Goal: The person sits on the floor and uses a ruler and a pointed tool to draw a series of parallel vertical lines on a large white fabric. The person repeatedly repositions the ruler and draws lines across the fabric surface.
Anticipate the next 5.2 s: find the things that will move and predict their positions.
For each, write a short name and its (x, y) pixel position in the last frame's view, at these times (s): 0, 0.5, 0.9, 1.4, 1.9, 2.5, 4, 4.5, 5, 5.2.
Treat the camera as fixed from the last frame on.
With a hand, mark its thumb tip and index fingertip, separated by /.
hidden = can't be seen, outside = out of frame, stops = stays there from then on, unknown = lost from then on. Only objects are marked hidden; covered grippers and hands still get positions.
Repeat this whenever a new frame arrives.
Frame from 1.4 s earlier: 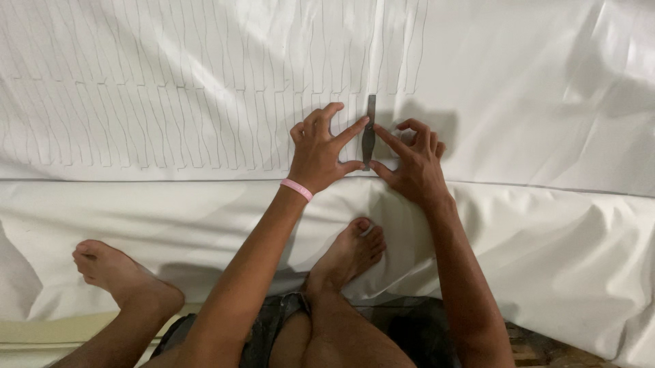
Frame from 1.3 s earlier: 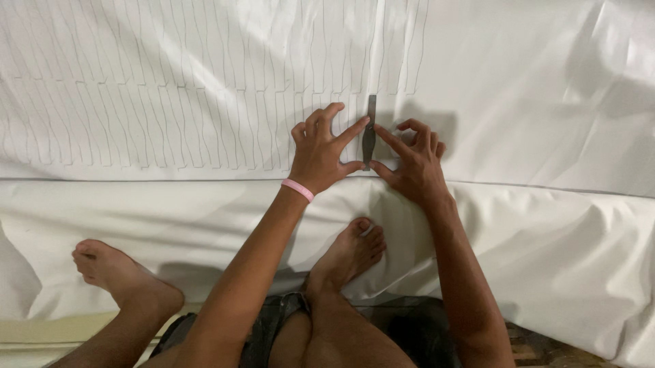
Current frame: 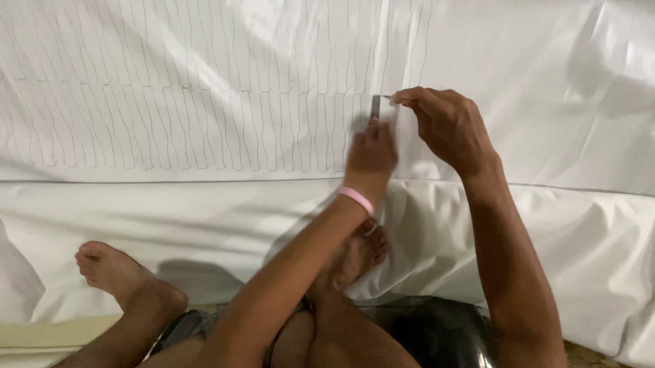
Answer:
flat gray ruler template: (375, 119) (372, 133) (373, 132) (372, 132) (386, 135) stops
thin pointed marking tool: (389, 97) (376, 179) (382, 156) (380, 141) (411, 142) (415, 144) hidden (400, 95) (400, 105) (390, 180)
left hand: (375, 147)/(380, 128) (366, 164)/(372, 132) (366, 165)/(375, 121) (365, 165)/(372, 119) (379, 170)/(387, 125) (381, 169)/(386, 119) (391, 164)/(403, 144) (381, 155)/(412, 124) (376, 156)/(382, 133) (380, 161)/(376, 141)
right hand: (406, 102)/(398, 97) (399, 198)/(385, 193) (401, 169)/(390, 165) (399, 149)/(392, 144) (444, 154)/(431, 149) (447, 154)/(436, 150) (393, 166)/(389, 165) (414, 101)/(409, 101) (416, 127)/(407, 121) (405, 190)/(395, 183)

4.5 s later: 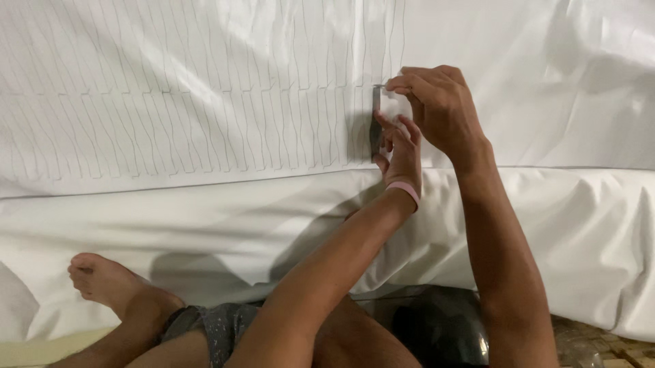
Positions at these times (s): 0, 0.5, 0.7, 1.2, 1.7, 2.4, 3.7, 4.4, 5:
flat gray ruler template: (376, 124) (376, 123) (376, 125) (376, 125) (374, 123) (342, 123) (430, 43) stops
thin pointed marking tool: (383, 86) (384, 96) (380, 173) (384, 143) (398, 127) (396, 251) hidden hidden hidden
left hand: (370, 149)/(399, 115) (366, 150)/(370, 126) (370, 155)/(364, 135) (371, 156)/(363, 134) (370, 151)/(374, 124) (360, 111)/(352, 104) (321, 73)/(314, 61) outside (373, 97)/(365, 57)
right hand: (398, 91)/(393, 91) (402, 117)/(393, 112) (396, 182)/(385, 175) (403, 155)/(394, 150) (421, 138)/(412, 130) (417, 262)/(411, 253) (472, 39)/(493, 17) outside (393, 118)/(405, 73)

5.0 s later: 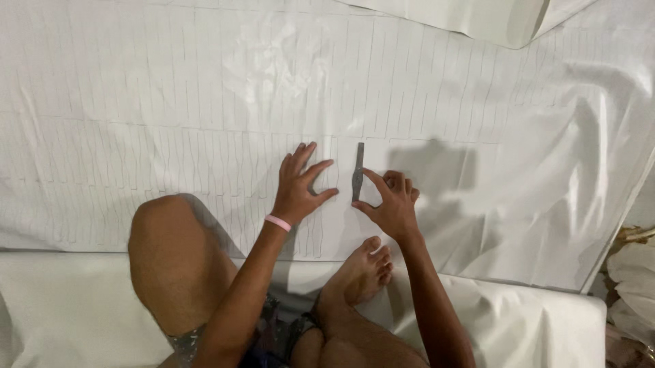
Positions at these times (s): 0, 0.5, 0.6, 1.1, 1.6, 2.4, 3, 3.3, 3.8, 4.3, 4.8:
flat gray ruler template: (357, 175) (347, 170) (346, 171) (347, 168) (352, 167) (348, 162) (347, 169) (346, 169) (347, 169) (362, 170) (361, 171)
thin pointed marking tool: hidden hidden hidden hidden hidden (361, 139) (352, 206) (361, 186) (359, 176) (390, 179) (395, 176)
left hand: (337, 192)/(331, 162) (350, 203)/(349, 163) (350, 203)/(350, 163) (350, 202)/(351, 164) (363, 198)/(370, 168) (363, 179)/(364, 166) (347, 198)/(354, 169) (348, 200)/(353, 165) (347, 199)/(351, 163) (361, 203)/(369, 169) (358, 204)/(368, 166)
right hand: (356, 209)/(367, 175) (349, 205)/(360, 172) (349, 205)/(361, 173) (353, 204)/(363, 175) (368, 188)/(360, 180) (378, 147)/(370, 141) (369, 222)/(361, 214) (382, 196)/(372, 191) (382, 188)/(369, 178) (415, 185)/(406, 182) (420, 182)/(411, 178)

